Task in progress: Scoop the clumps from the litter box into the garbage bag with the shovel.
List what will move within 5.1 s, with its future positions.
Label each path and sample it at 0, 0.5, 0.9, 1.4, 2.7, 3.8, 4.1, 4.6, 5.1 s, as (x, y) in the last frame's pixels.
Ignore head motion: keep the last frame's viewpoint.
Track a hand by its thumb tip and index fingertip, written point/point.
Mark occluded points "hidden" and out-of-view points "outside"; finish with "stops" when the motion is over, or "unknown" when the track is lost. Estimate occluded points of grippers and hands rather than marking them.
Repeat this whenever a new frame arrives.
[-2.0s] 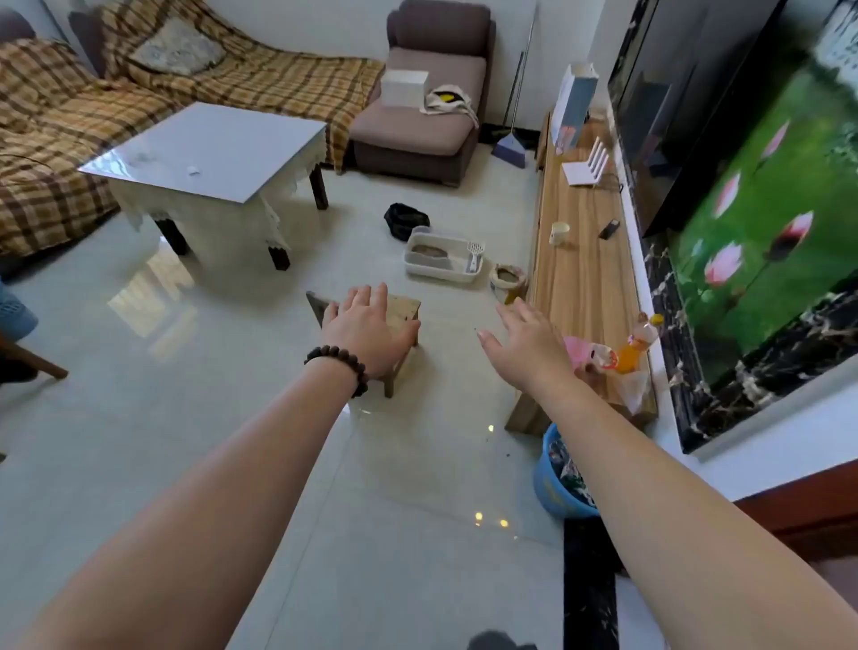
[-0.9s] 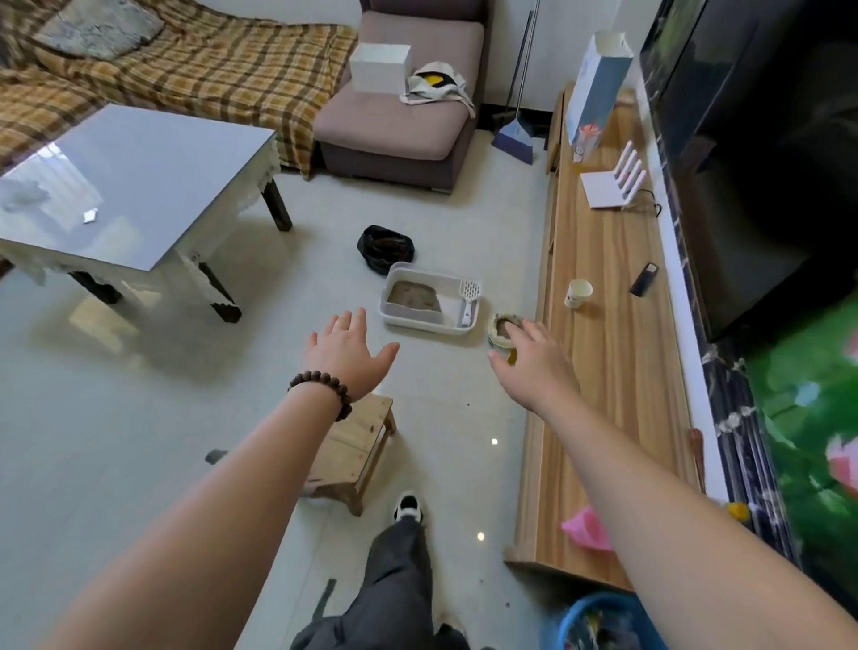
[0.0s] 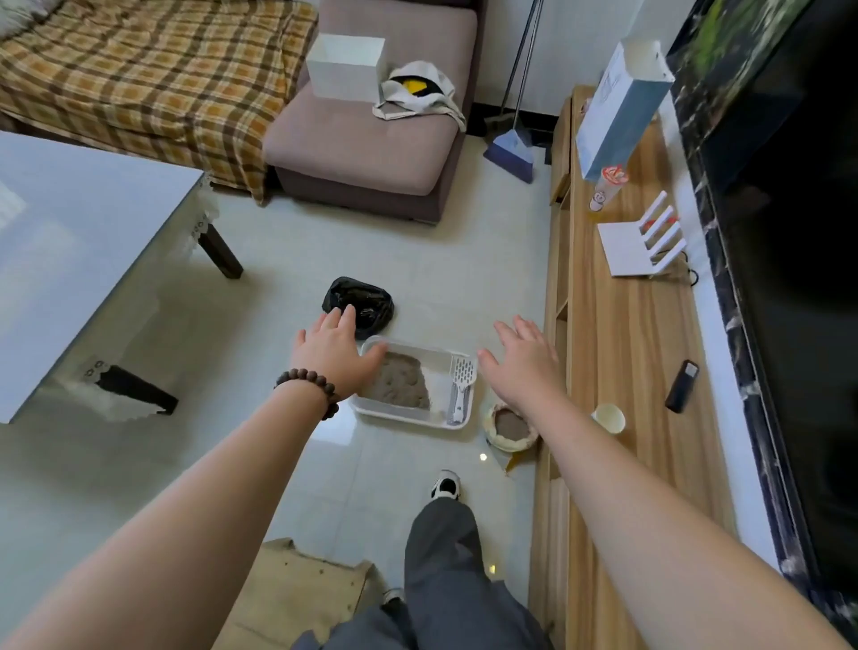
black garbage bag: (361, 303) (361, 303) (361, 303) (361, 303) (361, 303) (361, 303) (351, 315) (331, 353) (330, 352)
left hand: (381, 337)/(349, 303) (421, 257)/(395, 224) (419, 245)/(402, 215) (335, 251)/(328, 226) (373, 379)/(367, 349) (351, 332)/(356, 311) (344, 334)/(348, 337) (337, 380)/(338, 375) (387, 369)/(371, 340)
right hand: (483, 345)/(500, 318) (497, 261)/(508, 246) (488, 258)/(503, 245) (419, 273)/(442, 265) (403, 390)/(421, 376) (409, 369)/(426, 359) (411, 372)/(424, 359) (414, 376)/(425, 365) (441, 379)/(453, 370)

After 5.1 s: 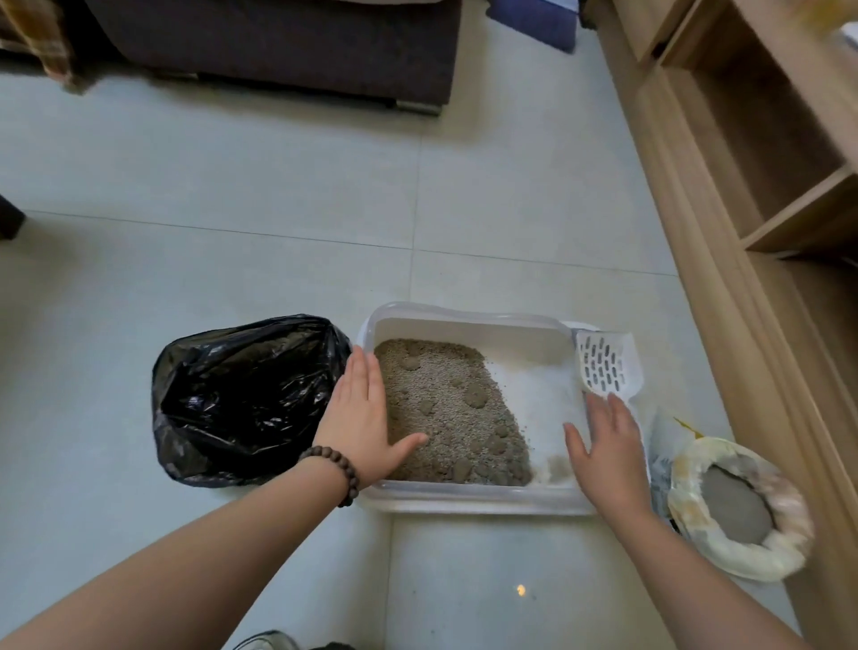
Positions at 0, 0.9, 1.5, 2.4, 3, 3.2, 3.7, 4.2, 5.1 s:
white slotted litter scoop: (610, 386) (565, 397) (520, 398) (480, 409) (499, 393) (503, 373) (435, 371) (470, 389) (454, 404)
left hand: (429, 426)/(369, 348) (409, 444)/(359, 368) (396, 442)/(355, 377) (396, 429)/(360, 369) stops
right hand: (568, 425)/(588, 394) (579, 400)/(584, 390) (526, 398)/(535, 394) (500, 414)/(499, 405) (510, 401)/(512, 384) (513, 378)/(519, 376) (446, 374)/(443, 373) (482, 400)/(478, 383) (476, 405)/(476, 413)

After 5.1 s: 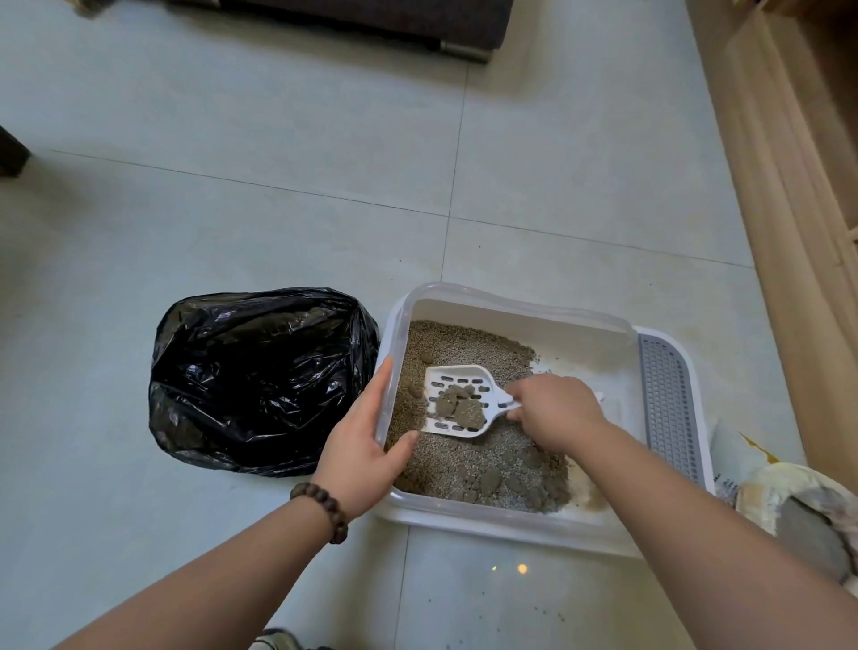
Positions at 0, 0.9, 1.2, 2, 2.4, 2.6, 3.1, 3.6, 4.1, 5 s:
white slotted litter scoop: (491, 401) (463, 378) (462, 392) (489, 397) (496, 387) (500, 387) (528, 340) (319, 329) (301, 331) (527, 369)
right hand: (514, 403)/(514, 412) (490, 376)/(484, 383) (475, 404)/(461, 388) (507, 404)/(496, 380) (511, 402)/(503, 378) (515, 404)/(505, 385) (538, 365)/(527, 339) (361, 323)/(355, 325) (356, 338)/(352, 338) (557, 356)/(560, 362)

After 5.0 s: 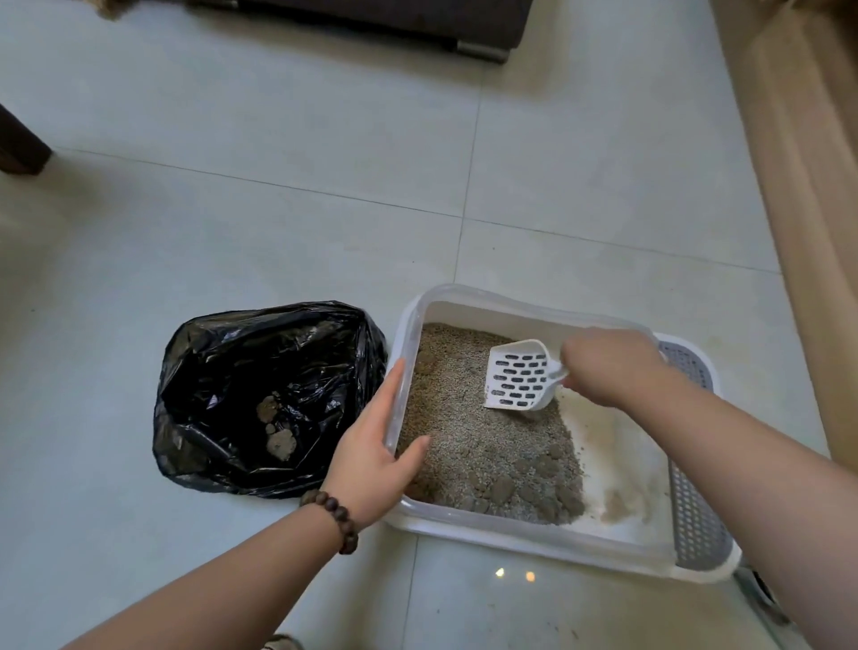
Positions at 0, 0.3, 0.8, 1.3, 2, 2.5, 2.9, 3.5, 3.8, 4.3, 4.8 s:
white slotted litter scoop: (543, 375) (474, 366) (481, 374) (514, 406) (540, 406) (537, 392) (474, 399) (515, 414) (529, 437) (642, 439) (582, 466)
right hand: (575, 362)/(578, 368) (511, 363)/(509, 372) (494, 387)/(484, 368) (532, 421)/(526, 396) (553, 421)/(553, 394) (555, 392)/(568, 398) (483, 404)/(488, 407) (531, 428)/(520, 404) (551, 446)/(535, 422) (661, 439)/(645, 419) (592, 463)/(590, 452)

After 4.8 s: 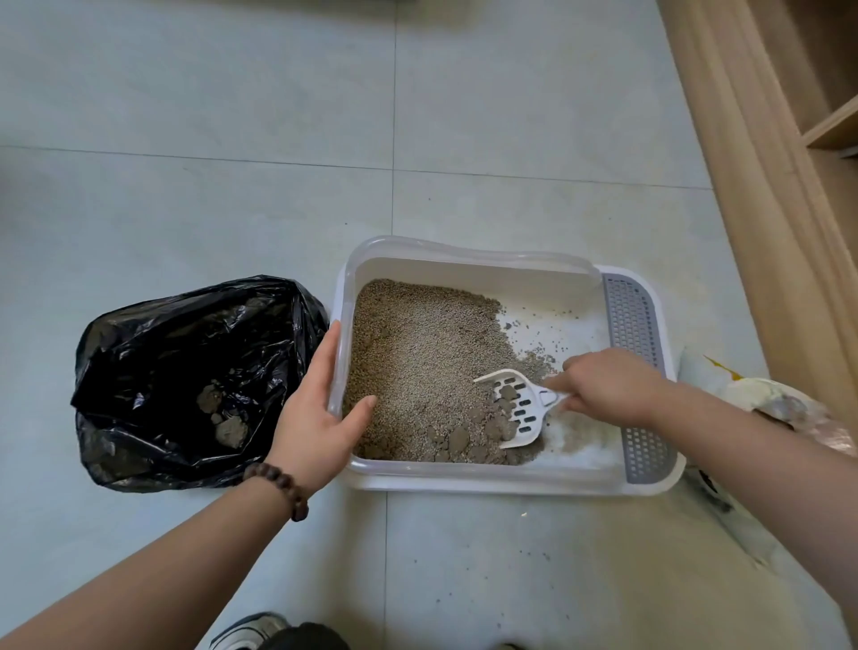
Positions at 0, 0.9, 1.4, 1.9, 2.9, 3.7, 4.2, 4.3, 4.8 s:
white slotted litter scoop: (535, 402) (491, 373) (505, 373) (493, 367) (478, 348) (206, 318) (298, 305) (396, 295) (575, 415)
left hand: (377, 396)/(339, 321) (372, 396)/(336, 321) (373, 398)/(340, 323) (375, 397)/(340, 323) (373, 395)/(338, 321) (363, 387)/(345, 353) (371, 391)/(335, 318) stops
right hand: (543, 397)/(542, 388) (508, 391)/(495, 365) (525, 393)/(515, 366) (513, 385)/(507, 355) (492, 370)/(488, 339) (294, 321)/(282, 326) (343, 315)/(323, 291) (439, 324)/(419, 295) (637, 376)/(631, 394)

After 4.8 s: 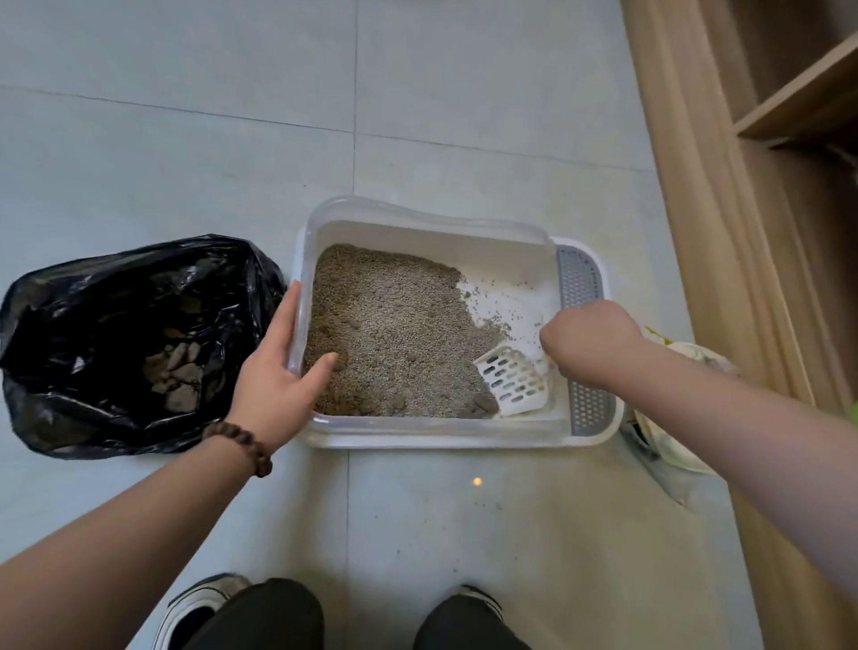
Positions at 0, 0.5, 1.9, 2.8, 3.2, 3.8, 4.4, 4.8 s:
white slotted litter scoop: (528, 374) (445, 388) (444, 361) (441, 342) (444, 342) (451, 337) (386, 314) (389, 326)
right hand: (584, 337)/(578, 354) (466, 398)/(472, 396) (460, 384)/(464, 387) (458, 367)/(455, 362) (462, 360)/(461, 356) (471, 346)/(481, 350) (402, 321)/(426, 314) (403, 341)/(402, 339)

